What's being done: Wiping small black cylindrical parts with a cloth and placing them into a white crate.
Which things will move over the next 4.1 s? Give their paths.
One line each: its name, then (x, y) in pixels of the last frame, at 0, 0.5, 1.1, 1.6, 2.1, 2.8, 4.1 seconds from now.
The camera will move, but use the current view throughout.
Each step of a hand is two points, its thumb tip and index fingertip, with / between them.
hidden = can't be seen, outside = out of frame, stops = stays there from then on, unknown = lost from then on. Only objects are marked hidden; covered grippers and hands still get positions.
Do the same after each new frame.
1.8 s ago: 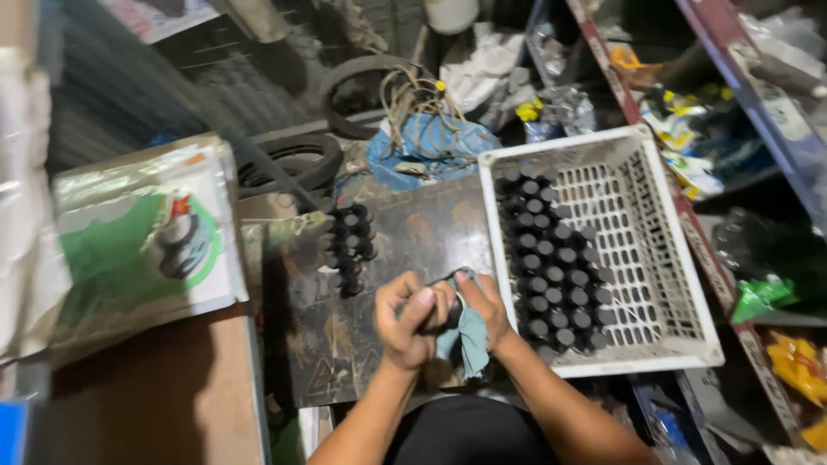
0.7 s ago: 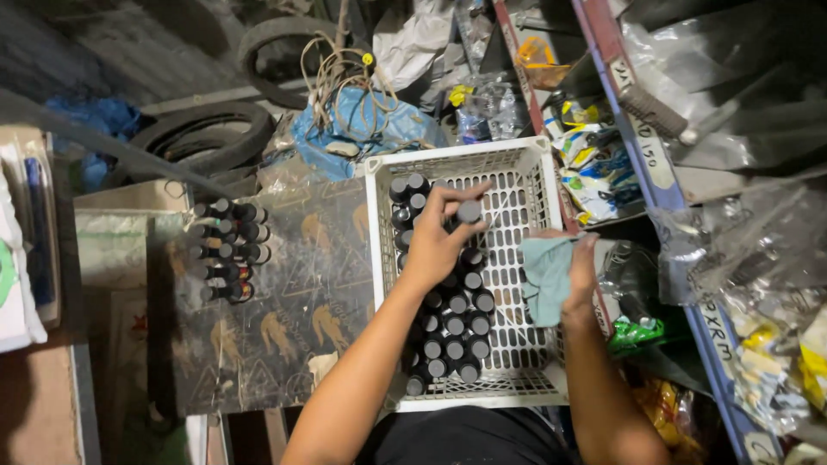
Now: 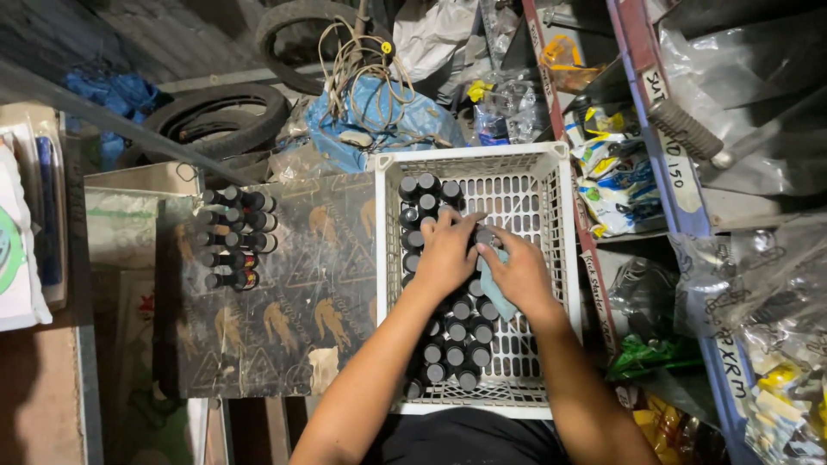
light blue-green cloth: (496, 284) (497, 287) (330, 340) (279, 387) (303, 359) (386, 346) (330, 395)
small black capped bottle: (221, 280) (221, 280) (221, 280) (222, 284) (268, 311) (338, 333) (315, 405)
left hand: (475, 250)/(482, 215) (452, 254)/(465, 228) (268, 303)/(266, 288) (239, 301)/(240, 274) (275, 315)/(273, 292) (336, 327)/(354, 324) (322, 412)/(333, 434)
right hand: (478, 248)/(486, 230) (491, 245)/(498, 229) (301, 301)/(303, 300) (245, 346)/(252, 352) (282, 313)/(283, 315) (380, 308)/(367, 316) (324, 398)/(337, 393)

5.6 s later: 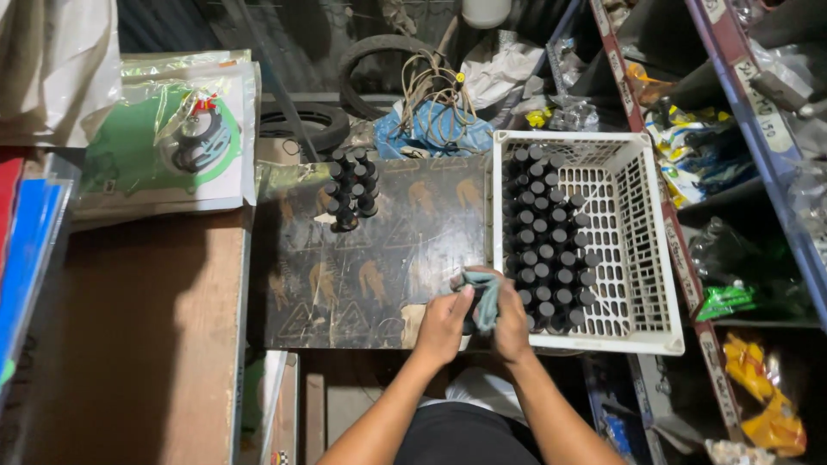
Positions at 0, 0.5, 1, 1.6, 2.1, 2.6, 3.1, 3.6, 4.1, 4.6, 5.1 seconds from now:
light blue-green cloth: (483, 297) (533, 264) (537, 251) (503, 225) (466, 237) (441, 248) (465, 253) (527, 232) (533, 230) (571, 212) (580, 222)
small black capped bottle: (468, 310) (527, 272) (531, 271) (487, 239) (456, 235) (433, 251) (457, 258) (507, 244) (522, 242) (538, 234) (541, 260)
left hand: (469, 288)/(455, 326) (523, 251)/(527, 293) (522, 232)/(533, 276) (473, 202)/(497, 254) (458, 213)/(454, 265) (427, 217)/(436, 265) (456, 231)/(454, 277) (494, 218)/(506, 264) (528, 226)/(525, 228) (546, 247)/(534, 233) (516, 237)/(522, 285)
right hand: (501, 278)/(465, 270) (545, 241)/(518, 246) (534, 245)/(519, 228) (507, 215)/(493, 207) (465, 209)/(452, 212) (448, 230)/(434, 226) (483, 229)/(468, 243) (517, 217)/(512, 233) (527, 226)/(512, 232) (573, 199)/(560, 209) (590, 200)/(581, 231)

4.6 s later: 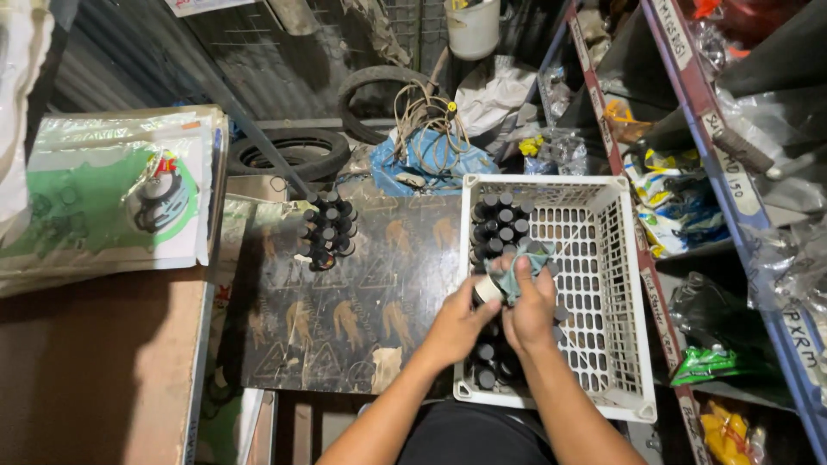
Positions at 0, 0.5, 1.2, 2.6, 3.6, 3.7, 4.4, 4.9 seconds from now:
light blue-green cloth: (525, 269) (527, 285) (496, 302) (436, 281) (434, 312) (438, 324) (440, 326) (467, 298)
small black capped bottle: (491, 289) (486, 323) (472, 320) (410, 273) (418, 308) (412, 328) (409, 336) (441, 310)
left hand: (498, 304)/(491, 285) (464, 295)/(467, 348) (460, 302)/(461, 329) (416, 275)/(409, 234) (422, 270)/(394, 312) (427, 299)/(381, 328) (419, 318)/(381, 332) (427, 245)/(423, 283)
right hand: (527, 255)/(514, 264) (534, 265)/(532, 293) (507, 265)/(513, 288) (410, 288)/(423, 287) (391, 343)/(408, 333) (401, 372)/(411, 349) (421, 378)/(394, 349) (451, 300)/(463, 325)

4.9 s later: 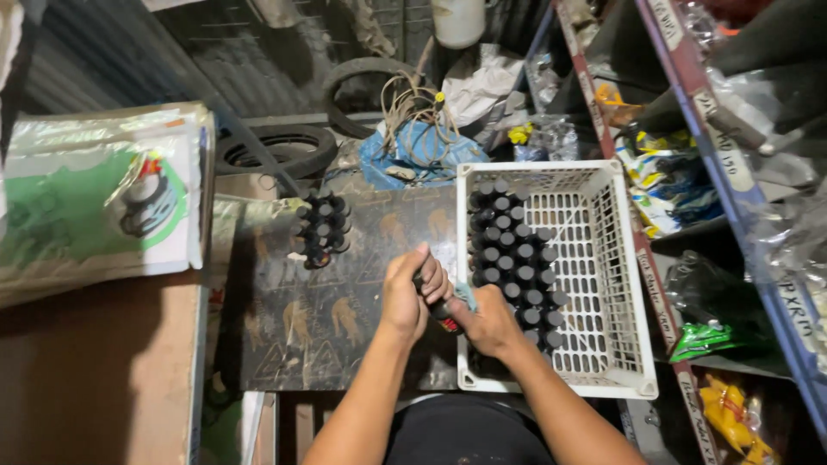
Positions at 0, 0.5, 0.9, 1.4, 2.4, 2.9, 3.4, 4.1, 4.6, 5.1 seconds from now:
light blue-green cloth: (465, 297) (545, 282) (594, 220) (544, 220) (428, 231) (351, 274) (377, 291) (402, 267) (485, 282) (538, 272)
small black capped bottle: (441, 310) (535, 261) (577, 195) (533, 216) hidden hidden hidden hidden hidden hidden
small black capped bottle: (315, 256) (315, 256) (315, 256) (315, 256) (315, 256) (315, 242) (325, 265) (367, 272) (473, 315) (518, 297)
left hand: (423, 247)/(421, 284) (541, 242)/(542, 268) (539, 197)/(533, 182) (528, 227)/(526, 209) (355, 264)/(354, 254) (313, 247)/(295, 234) (328, 259)/(317, 256) (364, 260)/(361, 254) (473, 265)/(482, 300) (530, 265)/(535, 300)
right hand: (449, 299)/(463, 324) (526, 283)/(539, 265) (575, 210)/(585, 198) (530, 220)/(537, 207) (414, 227)/(419, 238) (329, 242)/(336, 252) (366, 282)/(382, 267) (416, 244)/(402, 239) (482, 288)/(475, 267) (528, 253)/(517, 265)

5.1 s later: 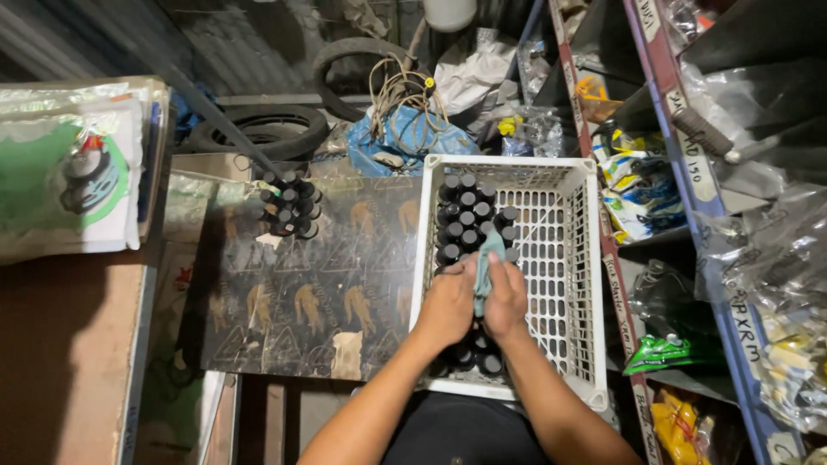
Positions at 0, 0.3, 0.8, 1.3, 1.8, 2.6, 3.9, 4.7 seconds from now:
light blue-green cloth: (487, 269) (465, 254) (388, 247) (382, 259) (388, 258) (429, 284) (417, 260) (326, 255)
small black capped bottle: (470, 292) (446, 280) (392, 286) (379, 293) (388, 288) (416, 305) (407, 289) (338, 264)
left hand: (472, 262)/(480, 298) (437, 254)/(434, 262) (378, 253)/(395, 275) (362, 238)/(371, 281) (381, 239)/(397, 278) (406, 249)/(435, 273) (414, 276)/(409, 289) (327, 235)/(343, 237)
right hand: (477, 248)/(468, 260) (474, 225)/(458, 237) (385, 232)/(365, 237) (381, 238)/(379, 257) (376, 231)/(376, 231) (415, 266)/(414, 250) (401, 228)/(398, 236) (312, 248)/(335, 223)

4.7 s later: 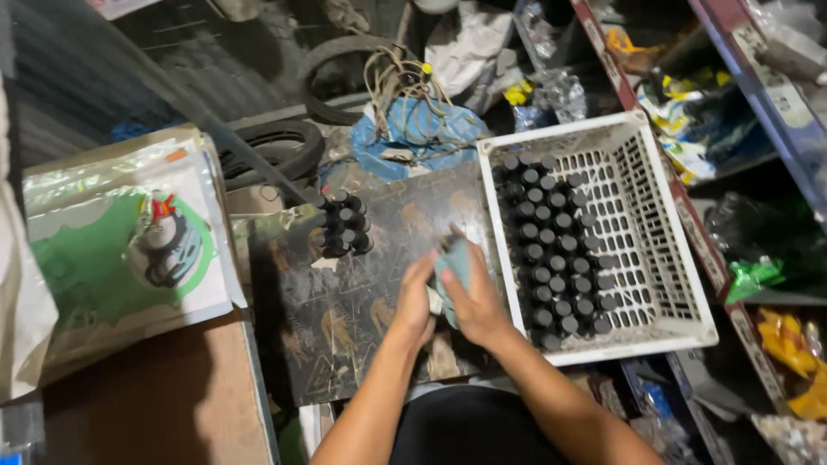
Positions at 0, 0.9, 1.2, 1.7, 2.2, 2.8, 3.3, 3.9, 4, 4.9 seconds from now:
light blue-green cloth: (452, 274) (506, 244) (590, 217) (613, 168) (574, 177) (569, 197) (404, 230) (443, 272) (451, 256) (629, 229)
small black capped bottle: (442, 278) (479, 238) (566, 202) (595, 154) (559, 171) hidden hidden hidden hidden hidden
small black capped bottle: (355, 240) (355, 240) (355, 240) (355, 240) (355, 240) (355, 240) (355, 240) (365, 248) (376, 252) (597, 251)
left hand: (440, 253)/(446, 250) (477, 232)/(483, 237) (559, 210)/(558, 204) (570, 194)/(548, 156) (563, 193)/(546, 155) (541, 197)/(537, 161) (367, 247)/(358, 235) (374, 246)/(362, 244) (387, 250)/(376, 245) (569, 262)/(566, 291)
right hand: (441, 271)/(447, 239) (490, 240)/(484, 239) (561, 212)/(560, 186) (604, 158)/(600, 147) (563, 170)/(561, 161) (569, 173)/(557, 173) (395, 227)/(390, 225) (435, 250)/(431, 252) (452, 241)/(450, 223) (636, 220)/(598, 224)

